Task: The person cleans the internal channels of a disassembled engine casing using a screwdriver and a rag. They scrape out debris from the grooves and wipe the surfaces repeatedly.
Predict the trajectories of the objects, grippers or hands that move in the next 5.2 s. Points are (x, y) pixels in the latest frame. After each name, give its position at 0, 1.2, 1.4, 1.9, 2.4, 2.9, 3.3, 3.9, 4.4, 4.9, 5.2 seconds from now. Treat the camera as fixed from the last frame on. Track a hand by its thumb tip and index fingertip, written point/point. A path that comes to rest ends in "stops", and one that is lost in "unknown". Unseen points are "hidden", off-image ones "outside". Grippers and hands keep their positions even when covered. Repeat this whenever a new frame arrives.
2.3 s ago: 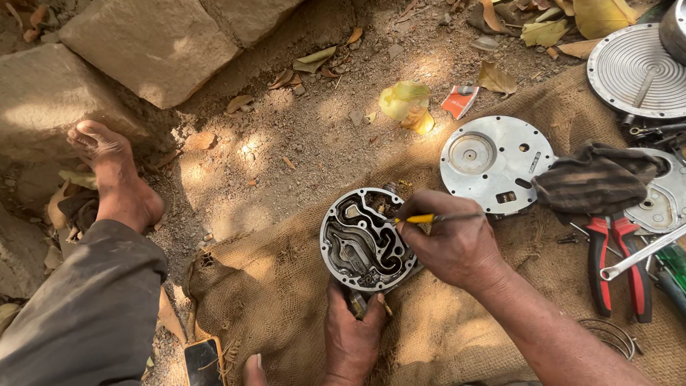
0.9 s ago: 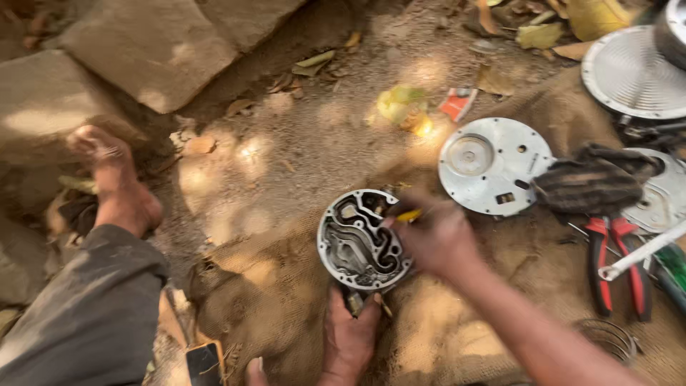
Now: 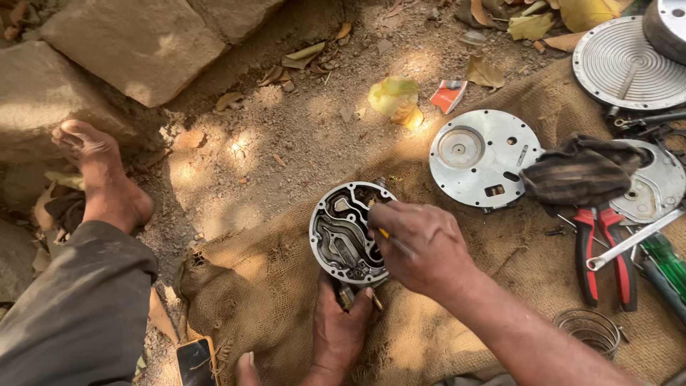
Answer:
round metal engine casing with grooved channels: (357, 235) (401, 244) (399, 243) (394, 240) (406, 242) (412, 245) (410, 249) (404, 251) (414, 252) (408, 258) (406, 252)
small yellow-handled screwdriver: (392, 240) (469, 185) (420, 216) (413, 222) (405, 228) hidden hidden hidden hidden hidden hidden
left hand: (367, 289)/(343, 260) (358, 277)/(328, 237) (365, 263)/(350, 225) (414, 223)/(403, 219) (385, 238)/(389, 238) (413, 287)/(403, 290) (406, 239)/(393, 245) (387, 264)/(382, 256) (394, 257)/(386, 261) (415, 234)/(412, 230) (393, 254)/(395, 237)
right hand: (377, 226)/(383, 234) (432, 203)/(443, 207) (405, 220)/(410, 196) (410, 235)/(413, 220) (437, 208)/(447, 199) (438, 211)/(451, 204) (439, 204)/(442, 198) (440, 198)/(449, 193) (441, 201)/(447, 196) (442, 223)/(444, 207) (441, 224)/(445, 209)

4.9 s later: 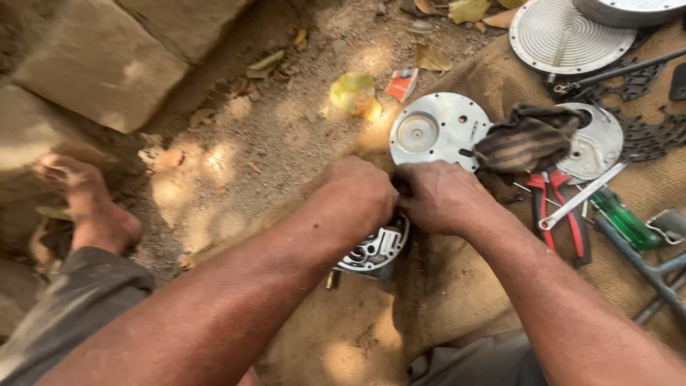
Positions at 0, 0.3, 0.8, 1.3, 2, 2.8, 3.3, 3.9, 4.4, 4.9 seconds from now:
round metal engine casing with grooved channels: (367, 234) (364, 229) (364, 230) (366, 227) (363, 224) (364, 227) (363, 227) (365, 233) (372, 224) (361, 218)
left hand: (372, 211)/(372, 208) (348, 231)/(353, 216) (359, 204)/(354, 205) (341, 235)/(341, 236) (350, 227)/(346, 227) (338, 208)/(341, 209) (358, 214)/(356, 215) (357, 198)/(353, 206) (333, 238)/(339, 232) (333, 233)/(340, 225)

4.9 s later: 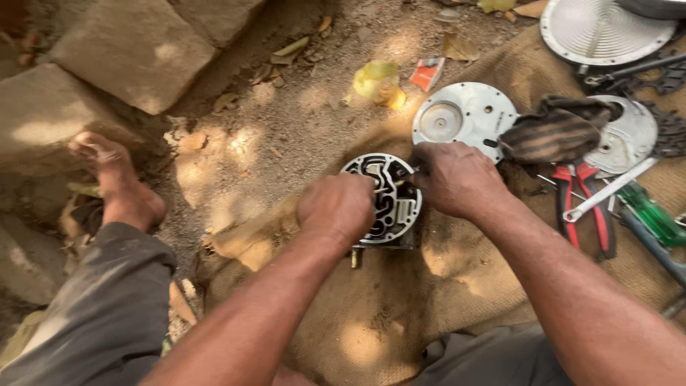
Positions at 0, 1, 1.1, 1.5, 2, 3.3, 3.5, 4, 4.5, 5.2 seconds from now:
left hand: (352, 213)/(358, 206) (355, 201)/(352, 205) (353, 200)/(348, 206) (355, 198)/(355, 197) (355, 196)/(354, 199) (363, 169)/(367, 165) (352, 172)/(353, 175) (364, 193)/(365, 197) (358, 192)/(359, 197) (350, 203)/(347, 206)
right hand: (410, 177)/(416, 165) (418, 172)/(418, 165) (421, 178)/(419, 165) (404, 202)/(407, 161) (398, 202)/(426, 176) (408, 195)/(423, 181) (408, 195)/(423, 181) (412, 196)/(428, 185) (408, 190)/(424, 180) (406, 192)/(427, 175)

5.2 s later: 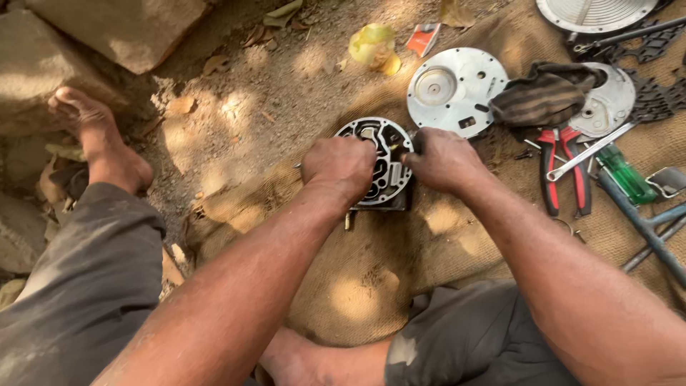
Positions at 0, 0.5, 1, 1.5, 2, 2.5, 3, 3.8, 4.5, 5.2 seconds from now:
small yellow-handled screwdriver: (299, 166) (294, 167) (329, 156) (364, 145) hidden hidden hidden hidden hidden hidden
left hand: (348, 171)/(344, 175) (353, 156)/(348, 168) (341, 146)/(328, 154) (348, 140)/(346, 147) (359, 162)/(358, 166) (363, 152)/(356, 148) (326, 156)/(319, 159) (320, 147)/(319, 153) (384, 144)/(384, 137) (362, 146)/(362, 145)
right hand: (403, 161)/(422, 144) (405, 155)/(418, 142) (405, 159)/(420, 146) (400, 159)/(417, 151) (398, 160)/(415, 144) (397, 159)/(414, 147) (399, 156)/(418, 142) (398, 158)/(413, 146) (394, 158)/(406, 148) (402, 160)/(412, 146)

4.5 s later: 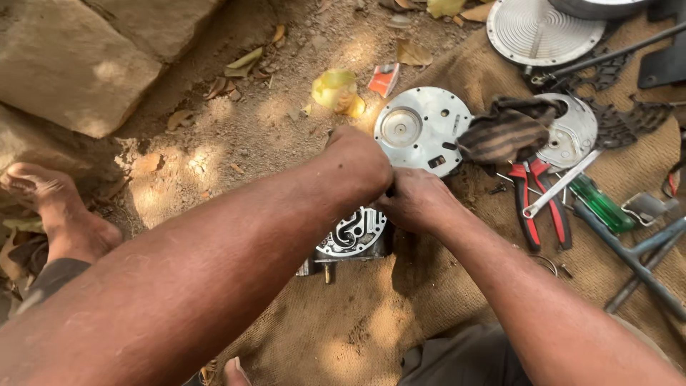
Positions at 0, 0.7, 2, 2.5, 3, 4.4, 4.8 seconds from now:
round metal engine casing with grooved channels: (349, 223) (349, 217) (347, 214) (349, 211) (355, 233) (343, 210) (346, 211)
small yellow-handled screwdriver: hidden hidden hidden (275, 237) (342, 140) hidden hidden
left hand: (360, 191)/(361, 182) (336, 199)/(336, 196) (324, 195)/(327, 205) (343, 222)/(342, 222) (372, 187)/(375, 181) (310, 167)/(300, 178) (321, 173)/(306, 186)

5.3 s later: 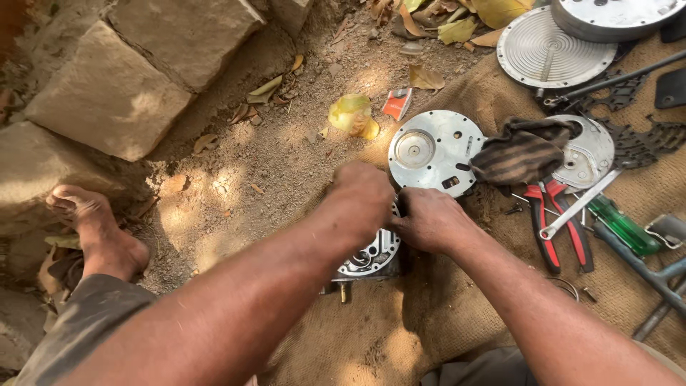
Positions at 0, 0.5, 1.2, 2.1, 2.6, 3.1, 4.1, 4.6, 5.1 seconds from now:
round metal engine casing with grooved channels: (362, 244) (367, 245) (359, 233) (361, 232) (356, 231) (365, 243) (360, 237) (358, 232) (356, 233)
left hand: (374, 219)/(370, 211) (375, 221)/(370, 216) (367, 231)/(366, 231) (364, 237)/(364, 238) (328, 215)/(328, 223) (369, 228)/(365, 230) (357, 212)/(358, 213) (331, 220)/(334, 229) (345, 206)/(346, 207)

